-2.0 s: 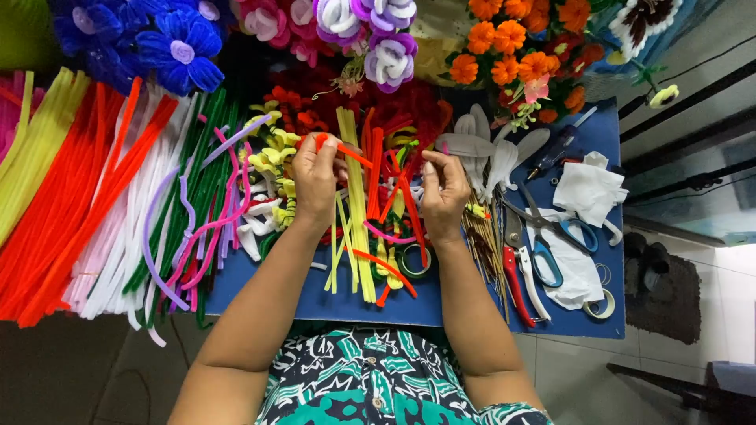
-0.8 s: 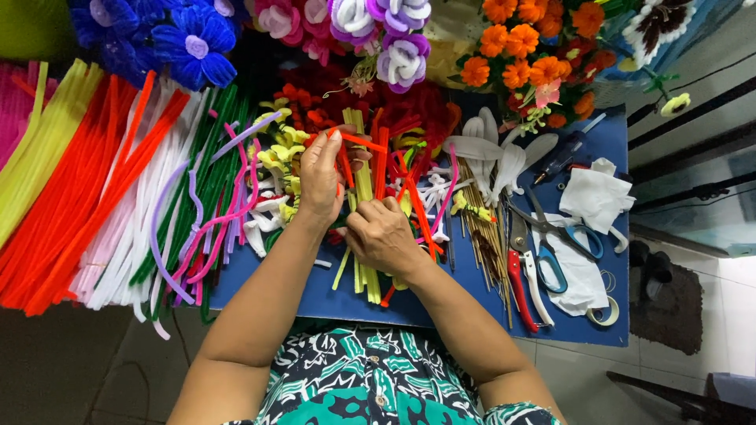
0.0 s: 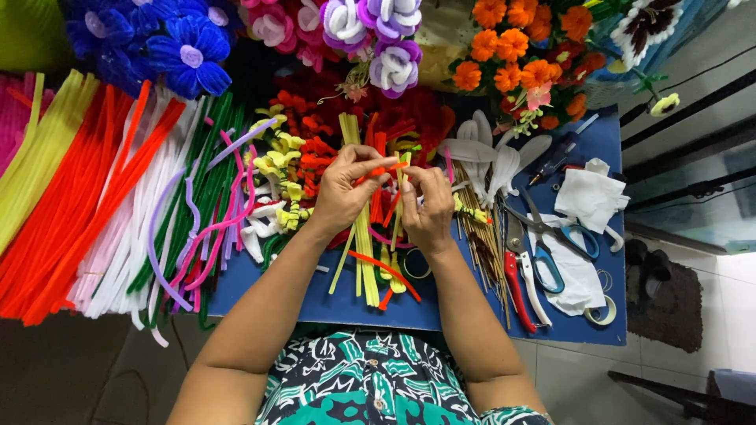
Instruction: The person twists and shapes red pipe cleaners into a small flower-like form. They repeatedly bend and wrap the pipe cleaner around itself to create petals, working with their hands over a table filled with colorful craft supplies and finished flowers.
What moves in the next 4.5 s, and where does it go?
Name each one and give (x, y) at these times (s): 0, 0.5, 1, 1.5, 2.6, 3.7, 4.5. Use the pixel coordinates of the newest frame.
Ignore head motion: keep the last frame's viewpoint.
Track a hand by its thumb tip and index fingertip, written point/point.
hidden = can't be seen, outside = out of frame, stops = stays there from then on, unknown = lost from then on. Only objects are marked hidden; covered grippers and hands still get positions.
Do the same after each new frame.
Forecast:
yellow pipe cleaner: (400, 205) (401, 216) (401, 211) (396, 212) (393, 215) stops
left hand: (387, 176)/(394, 158) (399, 186)/(404, 162) (397, 184)/(403, 173) (390, 177)/(392, 176) (389, 170)/(396, 164) (389, 170)/(393, 167) (386, 170)/(400, 163)
right hand: (408, 179)/(403, 171) (395, 186)/(399, 186) (400, 185)/(400, 191) (392, 191)/(390, 192) stops

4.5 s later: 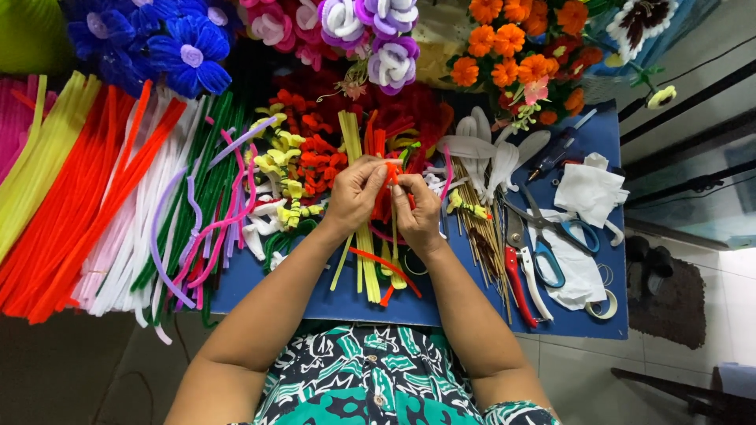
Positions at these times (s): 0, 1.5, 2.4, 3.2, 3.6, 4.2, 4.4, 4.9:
red pipe cleaner: (391, 174) (383, 177) (402, 182) stops
left hand: (386, 167)/(400, 159) (366, 153)/(387, 151) (403, 183)/(415, 193) (400, 185)/(409, 189) (391, 174)/(401, 175) (395, 177)/(403, 176) stops
right hand: (397, 184)/(391, 186) (397, 186)/(391, 179) (408, 179)/(403, 178) (413, 174)/(407, 171) stops

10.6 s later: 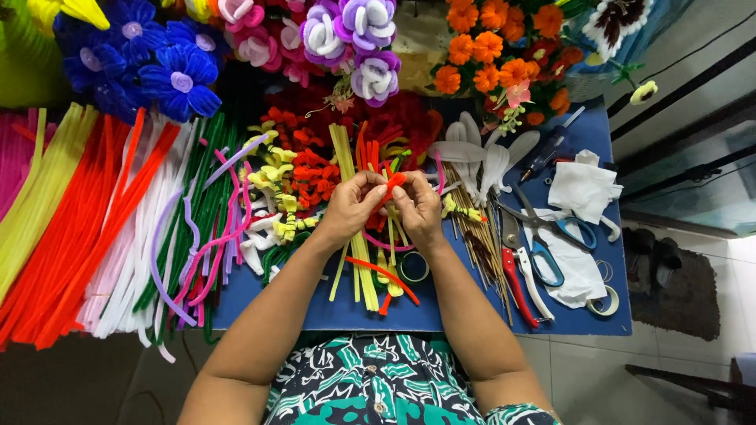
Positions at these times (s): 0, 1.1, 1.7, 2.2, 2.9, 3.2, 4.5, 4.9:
red pipe cleaner: (393, 183) (387, 191) (388, 194) (392, 194) (389, 194) (394, 191) (385, 192) (398, 198)
left hand: (387, 187)/(391, 182) (387, 182)/(395, 172) (385, 188)/(387, 186) (386, 187)/(389, 186) (386, 188)/(392, 177) (387, 195)/(397, 174) (385, 192)/(392, 194) (391, 202)/(396, 204)
right hand: (395, 185)/(391, 185) (389, 194)/(385, 196) (387, 198)/(388, 203) (394, 195)/(395, 203) (390, 200)/(391, 205) (400, 193)/(400, 196) (384, 193)/(383, 174) (390, 193)/(384, 186)

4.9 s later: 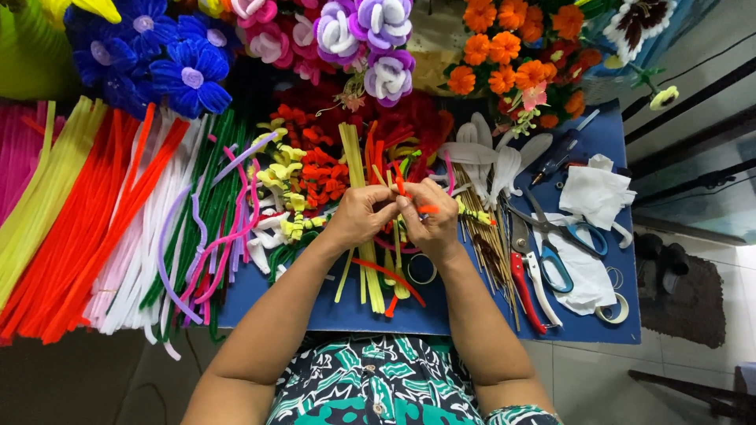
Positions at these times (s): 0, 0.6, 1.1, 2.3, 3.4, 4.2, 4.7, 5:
left hand: (400, 203)/(404, 206) (405, 204)/(412, 203) (397, 196)/(403, 198) (391, 197)/(398, 204) (398, 204)/(398, 202) (398, 201)/(393, 201) (399, 198)/(396, 196) (398, 199)/(401, 186)
right hand: (399, 195)/(393, 187) (425, 179)/(415, 191) (414, 182)/(411, 192) (394, 196)/(395, 191) (398, 196)/(404, 203) stops

